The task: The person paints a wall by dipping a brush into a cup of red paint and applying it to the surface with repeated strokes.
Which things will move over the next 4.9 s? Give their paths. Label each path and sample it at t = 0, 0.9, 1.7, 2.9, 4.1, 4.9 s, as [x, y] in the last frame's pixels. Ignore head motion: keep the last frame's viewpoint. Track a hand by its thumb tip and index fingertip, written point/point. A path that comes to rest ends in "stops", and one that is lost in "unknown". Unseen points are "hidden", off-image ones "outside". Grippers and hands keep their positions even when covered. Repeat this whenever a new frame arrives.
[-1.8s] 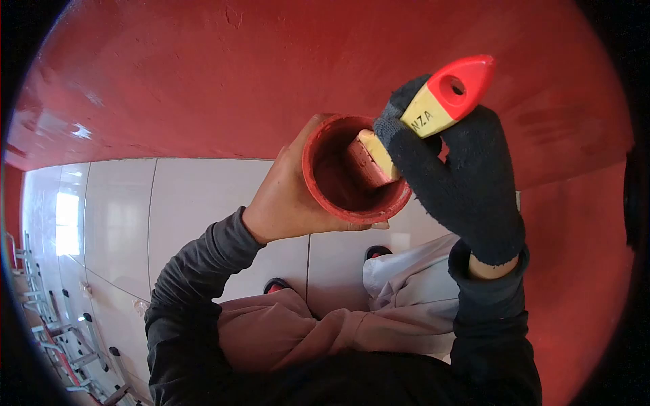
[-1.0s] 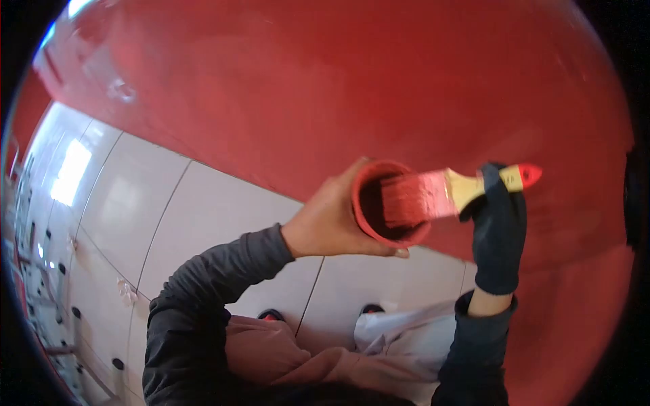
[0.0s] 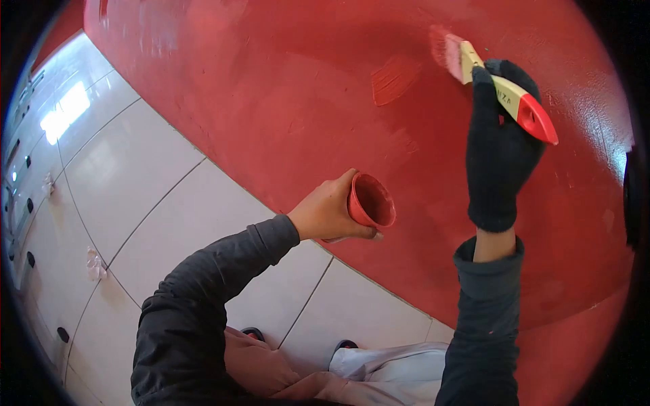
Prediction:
red plastic paint cup: [372, 201] [386, 252] [392, 270] [394, 268] [394, 283] [394, 259]
paintbrush with yellow and red handle: [485, 77] [527, 44] [525, 53] [443, 90] [450, 144] [468, 239]
left hand: [376, 237]/[368, 187] [384, 289]/[387, 237] [390, 306]/[396, 256] [391, 303]/[396, 255] [389, 316]/[398, 269] [393, 295]/[398, 243]
right hand: [467, 74]/[475, 71] [517, 57]/[516, 42] [519, 57]/[517, 48] [444, 108]/[443, 93] [444, 156]/[445, 144] [488, 226]/[480, 227]

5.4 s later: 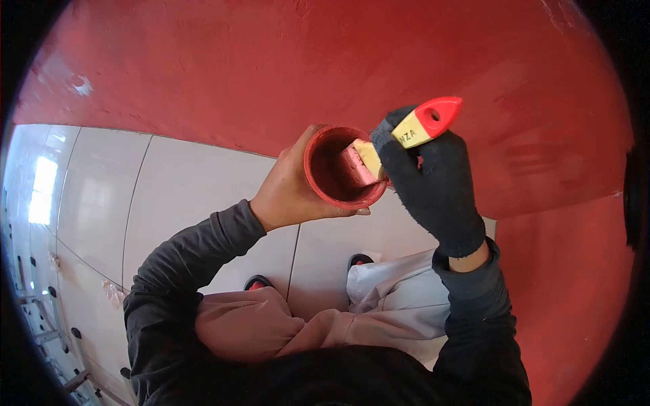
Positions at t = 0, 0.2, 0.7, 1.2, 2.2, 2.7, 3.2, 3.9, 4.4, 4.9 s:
red plastic paint cup: [345, 167] [345, 168] [341, 156] [327, 132] [342, 158] [354, 178] [358, 192] [357, 194] [359, 198] [363, 205]
paintbrush with yellow and red handle: [386, 148] [381, 148] [413, 127] [455, 29] [284, 10] outside outside hidden outside [330, 1]
left hand: [355, 222]/[347, 132] [354, 222]/[346, 133] [356, 207]/[342, 124] [352, 180]/[323, 110] [359, 208]/[337, 132] [365, 228]/[352, 151] [367, 241]/[358, 167] [366, 241]/[359, 170] [365, 245]/[363, 175] [368, 251]/[365, 183]
right hand: [376, 138]/[383, 137] [370, 142]/[380, 141] [438, 98]/[429, 104] [494, 31]/[478, 24] [310, 34]/[274, 19] outside outside unknown

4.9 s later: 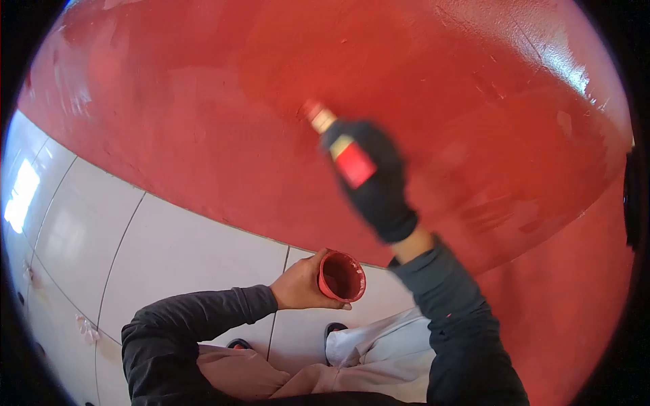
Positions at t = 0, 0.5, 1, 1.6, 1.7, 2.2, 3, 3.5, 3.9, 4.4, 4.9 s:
paintbrush with yellow and red handle: [333, 135] [330, 131] [315, 198] [342, 221] [375, 221] [394, 262] [366, 257] [393, 251] [474, 186] [444, 156] [464, 107]
left hand: [346, 311]/[343, 261] [347, 313]/[344, 263] [345, 312]/[342, 262] [342, 307]/[340, 259] [343, 306]/[339, 259] [346, 301]/[339, 248] [342, 304]/[339, 245] [349, 299]/[339, 245] [344, 298]/[338, 245] [345, 304]/[340, 252] unknown
right hand: [332, 152]/[327, 137] [325, 140]/[329, 132] [330, 197]/[324, 192] [349, 231]/[344, 223] [372, 233]/[373, 227] [408, 248]/[406, 242] [359, 255]/[365, 250] [415, 240]/[407, 237] [475, 198]/[482, 193] [439, 167]/[440, 160] [460, 116]/[466, 104]

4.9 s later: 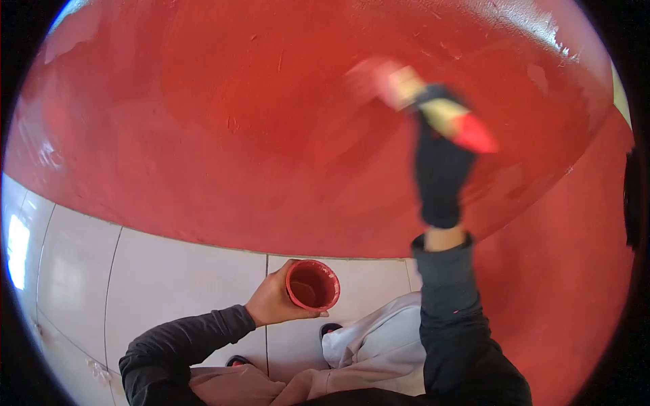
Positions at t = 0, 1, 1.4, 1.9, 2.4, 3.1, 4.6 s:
paintbrush with yellow and red handle: [420, 96] [460, 83] [443, 130] [412, 164] [374, 186] [439, 168] [464, 208]
right hand: [416, 108]/[422, 93] [452, 97]/[452, 89] [433, 146]/[439, 137] [403, 177]/[409, 167] [370, 199]/[366, 190] [432, 177]/[431, 172] [459, 216]/[459, 211]

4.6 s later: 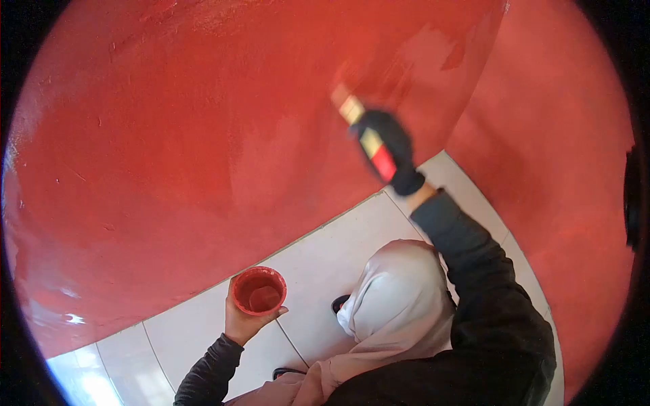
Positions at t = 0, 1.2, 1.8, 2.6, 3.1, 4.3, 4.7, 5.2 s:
red plastic paint cup: [259, 291] [258, 291] [256, 292] [251, 298] [227, 300] [178, 372] [171, 403] outside
paintbrush with yellow and red handle: [361, 122] [284, 177] [332, 58] [292, 253] [281, 274] [223, 314] [174, 345] [110, 401]
left hand: [284, 312]/[256, 277] [284, 313]/[255, 275] [284, 310]/[253, 272] [279, 320]/[240, 283] [260, 314]/[215, 285] [201, 389]/[167, 358] outside/[161, 394] outside
right hand: [361, 134]/[355, 128] [290, 183]/[282, 182] [304, 109]/[288, 108] [297, 261]/[290, 255] [281, 277]/[277, 275] [223, 318]/[221, 310] [177, 349]/[173, 341] [112, 403]/[110, 401]

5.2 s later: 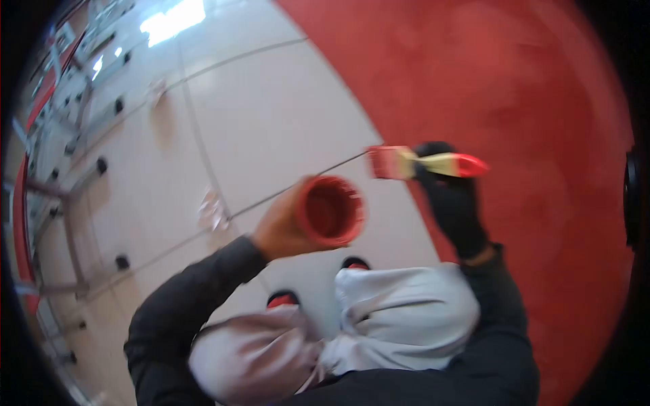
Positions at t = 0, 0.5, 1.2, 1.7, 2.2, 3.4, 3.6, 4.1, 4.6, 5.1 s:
red plastic paint cup: [330, 211] [428, 102] [507, 112] [494, 103] [505, 107] [506, 127] [506, 130] [497, 136] [496, 132] [496, 113]
paintbrush with yellow and red handle: [421, 163] [397, 97] [515, 158] [585, 124] [584, 127] [557, 124] [543, 125] [530, 124] [533, 122] [548, 129]
left hand: [344, 244]/[336, 185] [442, 169]/[425, 81] [500, 156]/[511, 111] [493, 138]/[499, 101] [507, 143]/[508, 99] [505, 166]/[510, 115] [502, 171]/[512, 114] [480, 181]/[507, 116] [490, 175]/[505, 116] [499, 154]/[501, 103]
right hand: [416, 165]/[418, 160] [394, 96]/[392, 96] [518, 156]/[511, 154] [598, 120]/[586, 125] [594, 122]/[586, 125] [555, 118]/[557, 115] [539, 117]/[541, 116] [523, 118]/[529, 117] [526, 115]/[532, 115] [560, 124]/[553, 127]

